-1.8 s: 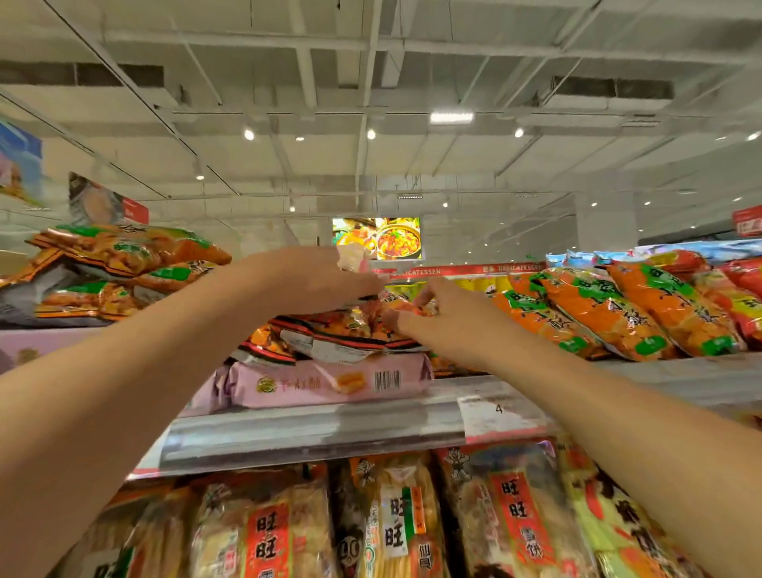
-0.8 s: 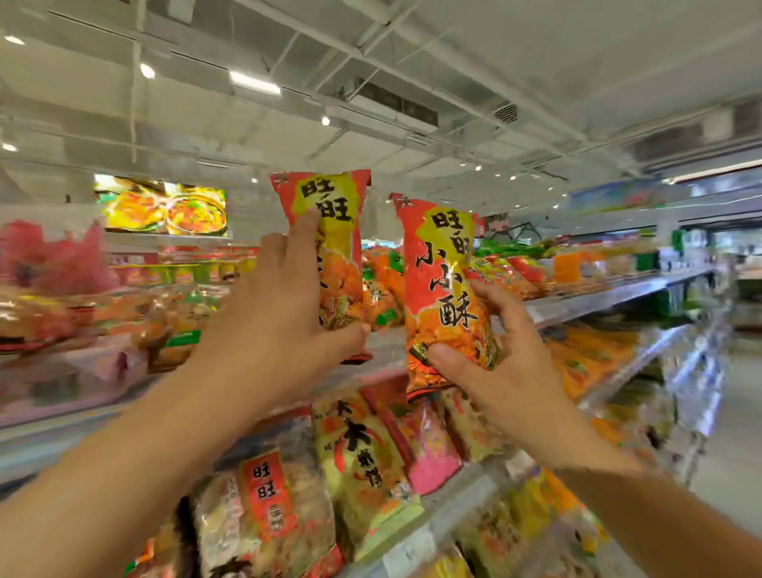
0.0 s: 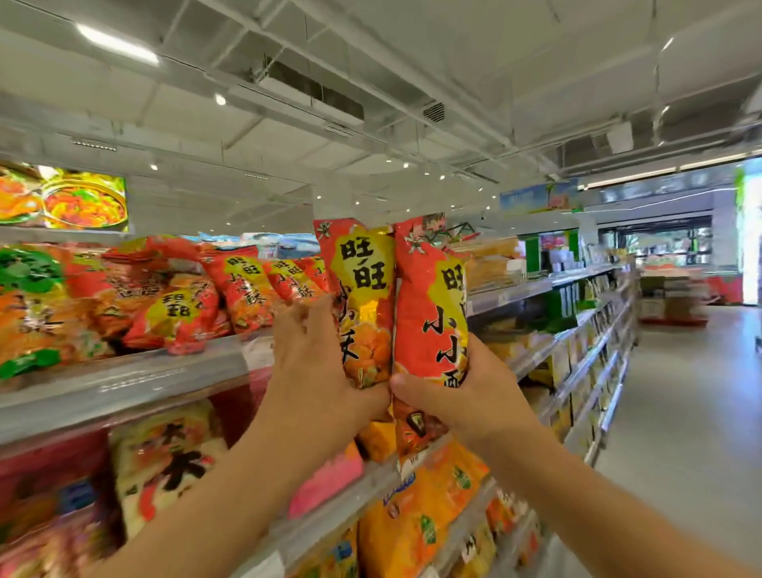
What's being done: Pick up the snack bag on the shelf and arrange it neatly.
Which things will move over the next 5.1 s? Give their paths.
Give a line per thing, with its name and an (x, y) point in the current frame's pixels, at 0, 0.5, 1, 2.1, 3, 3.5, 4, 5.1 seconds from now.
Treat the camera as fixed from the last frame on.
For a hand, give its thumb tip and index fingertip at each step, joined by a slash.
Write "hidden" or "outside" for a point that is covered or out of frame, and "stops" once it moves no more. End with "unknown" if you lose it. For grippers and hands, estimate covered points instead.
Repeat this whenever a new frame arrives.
red and yellow snack bag: (360, 304) (298, 239) (298, 272) (335, 276) stops
red and yellow snack bag: (429, 328) (383, 245) (342, 258) (367, 278) stops
left hand: (393, 393)/(344, 292) (332, 280)/(292, 222) (341, 294)/(301, 245) (302, 300)/(281, 265) unknown
right hand: (390, 382)/(414, 334) (368, 261)/(375, 258) (335, 264)/(348, 249) (321, 299)/(312, 261) outside unknown

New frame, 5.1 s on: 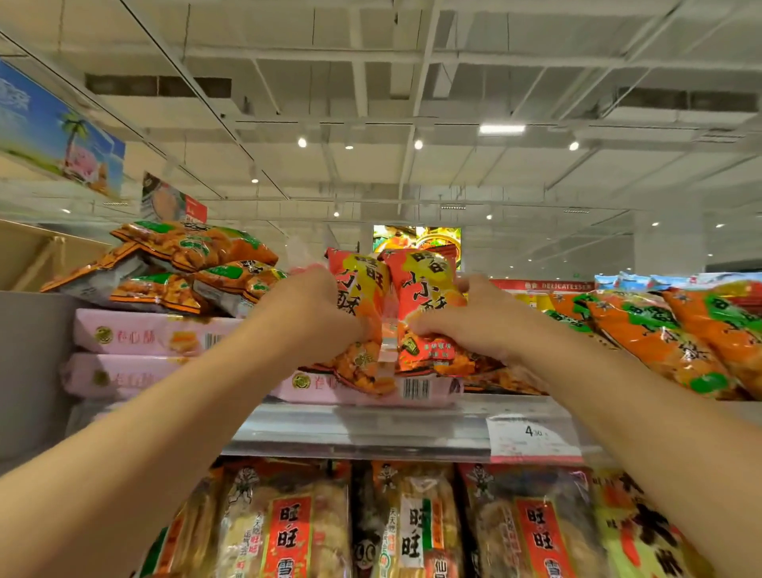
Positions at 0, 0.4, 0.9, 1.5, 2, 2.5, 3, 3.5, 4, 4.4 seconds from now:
red and yellow snack bag: (361, 316) (534, 373) outside outside outside outside outside outside stops
red and yellow snack bag: (426, 310) (632, 381) outside outside outside outside outside outside hidden hidden
left hand: (379, 322)/(342, 311) (585, 418)/(547, 355) outside outside outside outside outside outside outside/(740, 456) (542, 561)/(488, 464)
right hand: (404, 323)/(440, 299) (622, 444)/(629, 376) outside outside outside outside outside outside outside/(761, 403) (594, 457)/(557, 383)

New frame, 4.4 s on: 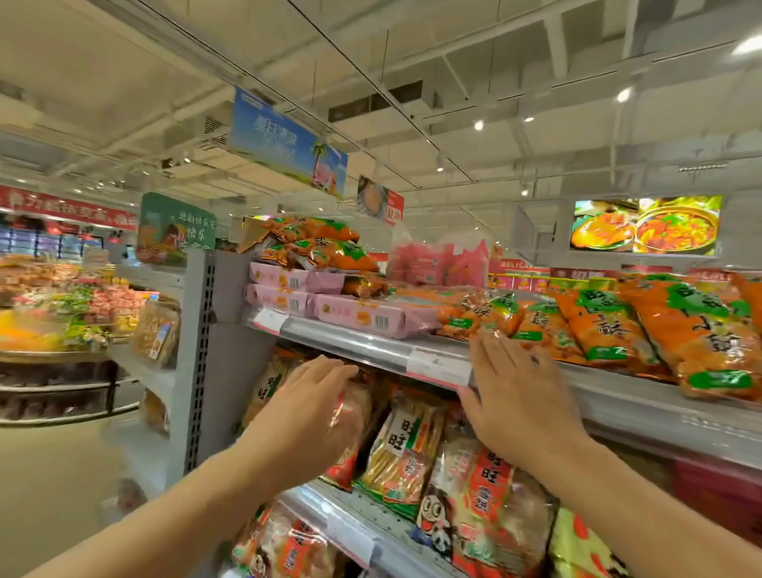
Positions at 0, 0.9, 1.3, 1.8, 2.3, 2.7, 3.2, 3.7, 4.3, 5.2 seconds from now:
orange and green snack bag: (312, 230) (312, 230) (312, 230) (318, 230) (341, 195) (432, 225) (622, 253) (705, 306) (707, 327) (698, 317)
orange and green snack bag: (336, 255) (336, 255) (336, 255) (358, 244) (384, 230) (471, 267) outside outside outside outside
left hand: (359, 405)/(361, 355) (306, 351)/(337, 337) (299, 215)/(299, 198) (316, 233)/(302, 227) (333, 221)/(320, 186) (416, 248)/(417, 227) (630, 286)/(587, 246) (747, 324)/(664, 282) (749, 367)/(727, 284) (563, 384)/(547, 344)
right hand: (457, 382)/(474, 333) (336, 292)/(345, 295) (314, 232)/(327, 250) unknown

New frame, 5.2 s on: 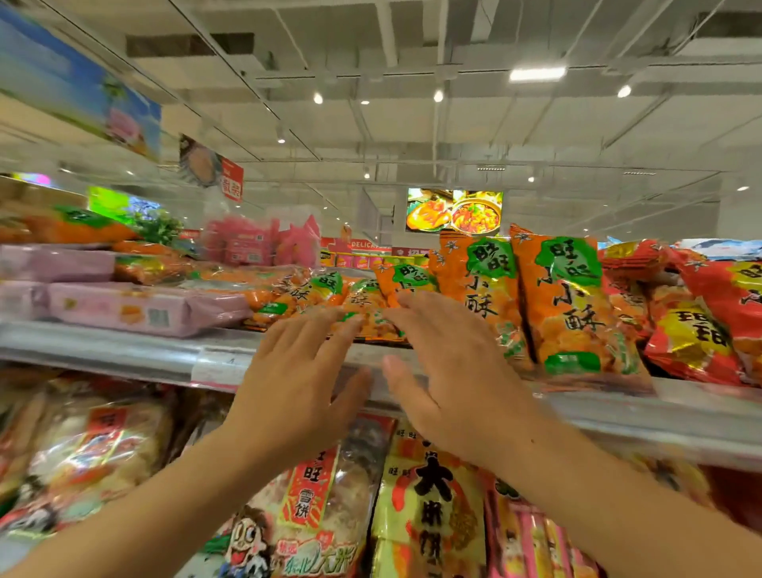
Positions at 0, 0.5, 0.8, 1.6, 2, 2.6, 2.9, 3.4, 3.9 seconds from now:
orange and green snack bag: hidden outside outside outside outside outside outside (68, 248) (290, 255)
orange and green snack bag: (65, 226) (65, 226) (65, 226) (65, 226) (65, 226) (45, 194) (68, 155) (177, 228) (337, 227)
left hand: (366, 369)/(355, 326) (247, 410)/(250, 334) (124, 377)/(127, 308) outside outside outside outside (51, 270)/(96, 218) (292, 265)/(288, 214)
right hand: (387, 357)/(382, 309) (304, 402)/(317, 362) (283, 390)/(302, 375) (38, 288)/(76, 278) outside/(25, 212) outside/(3, 206) outside/(20, 196) (89, 268)/(131, 287) (282, 270)/(321, 291)

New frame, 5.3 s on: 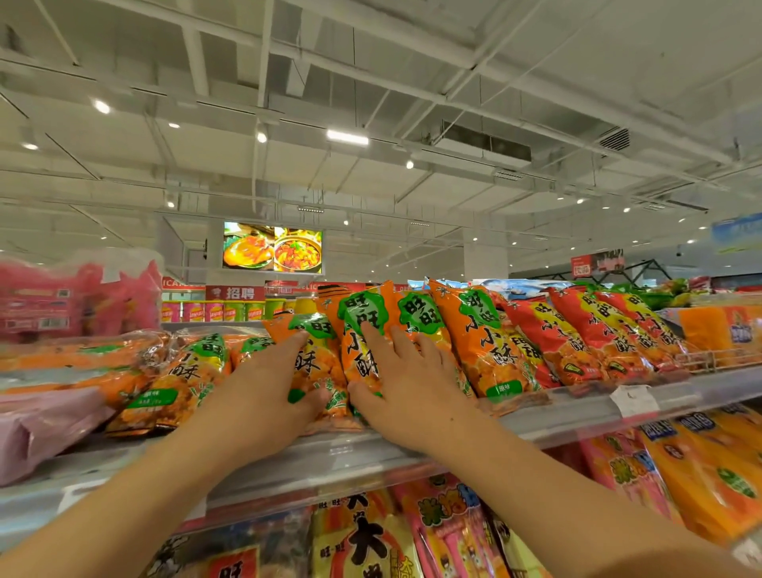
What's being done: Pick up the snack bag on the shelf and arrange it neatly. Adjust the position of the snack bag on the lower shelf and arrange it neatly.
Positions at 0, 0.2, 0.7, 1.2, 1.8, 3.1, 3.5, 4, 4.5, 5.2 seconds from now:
left hand: (332, 384)/(308, 318) (336, 385)/(316, 318) (244, 443)/(245, 387) (68, 549)/(85, 476) outside outside outside outside outside unknown
right hand: (353, 379)/(364, 319) (357, 377)/(366, 318) (269, 425)/(253, 361) (153, 492)/(157, 428) outside/(154, 475) outside outside outside outside outside

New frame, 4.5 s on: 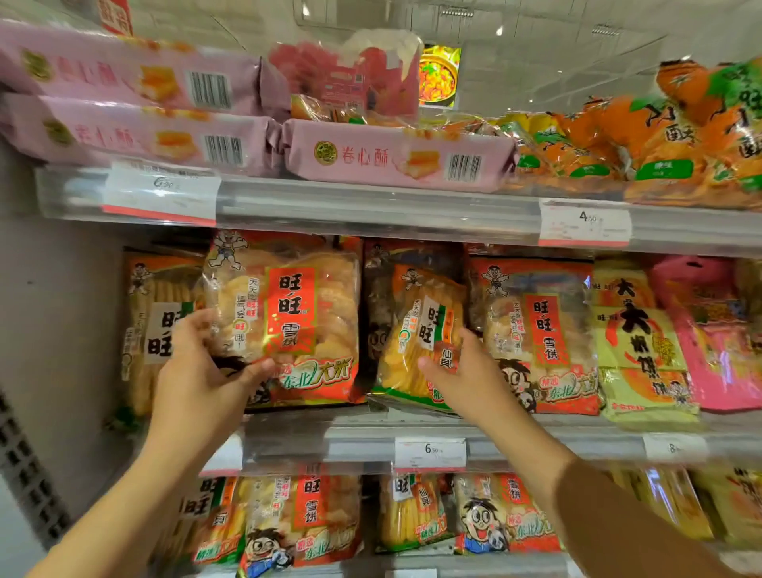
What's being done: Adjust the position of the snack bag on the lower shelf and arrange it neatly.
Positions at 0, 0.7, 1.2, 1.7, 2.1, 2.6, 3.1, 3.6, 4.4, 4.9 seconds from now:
red snow rice cracker bag: (286, 319) (166, 353) (221, 363) (433, 335) (413, 338) (409, 341) (402, 345) stops
senbei rice cracker stick bag: (424, 340) (318, 321) (325, 320) (297, 340) (297, 340) (297, 340) hidden hidden hidden hidden
left hand: (278, 363)/(222, 321) (143, 417)/(66, 374) (190, 429)/(121, 375) (420, 375)/(386, 331) (415, 377)/(365, 314) (396, 391)/(386, 340) (618, 456)/(624, 409) outside/(750, 429) outside/(674, 330) outside/(738, 352)
right hand: (416, 359)/(443, 331) (310, 360)/(339, 334) (319, 366)/(359, 324) (465, 390)/(495, 340) (445, 379)/(461, 330) (439, 407)/(457, 354) (675, 470)/(670, 416) outside outside outside

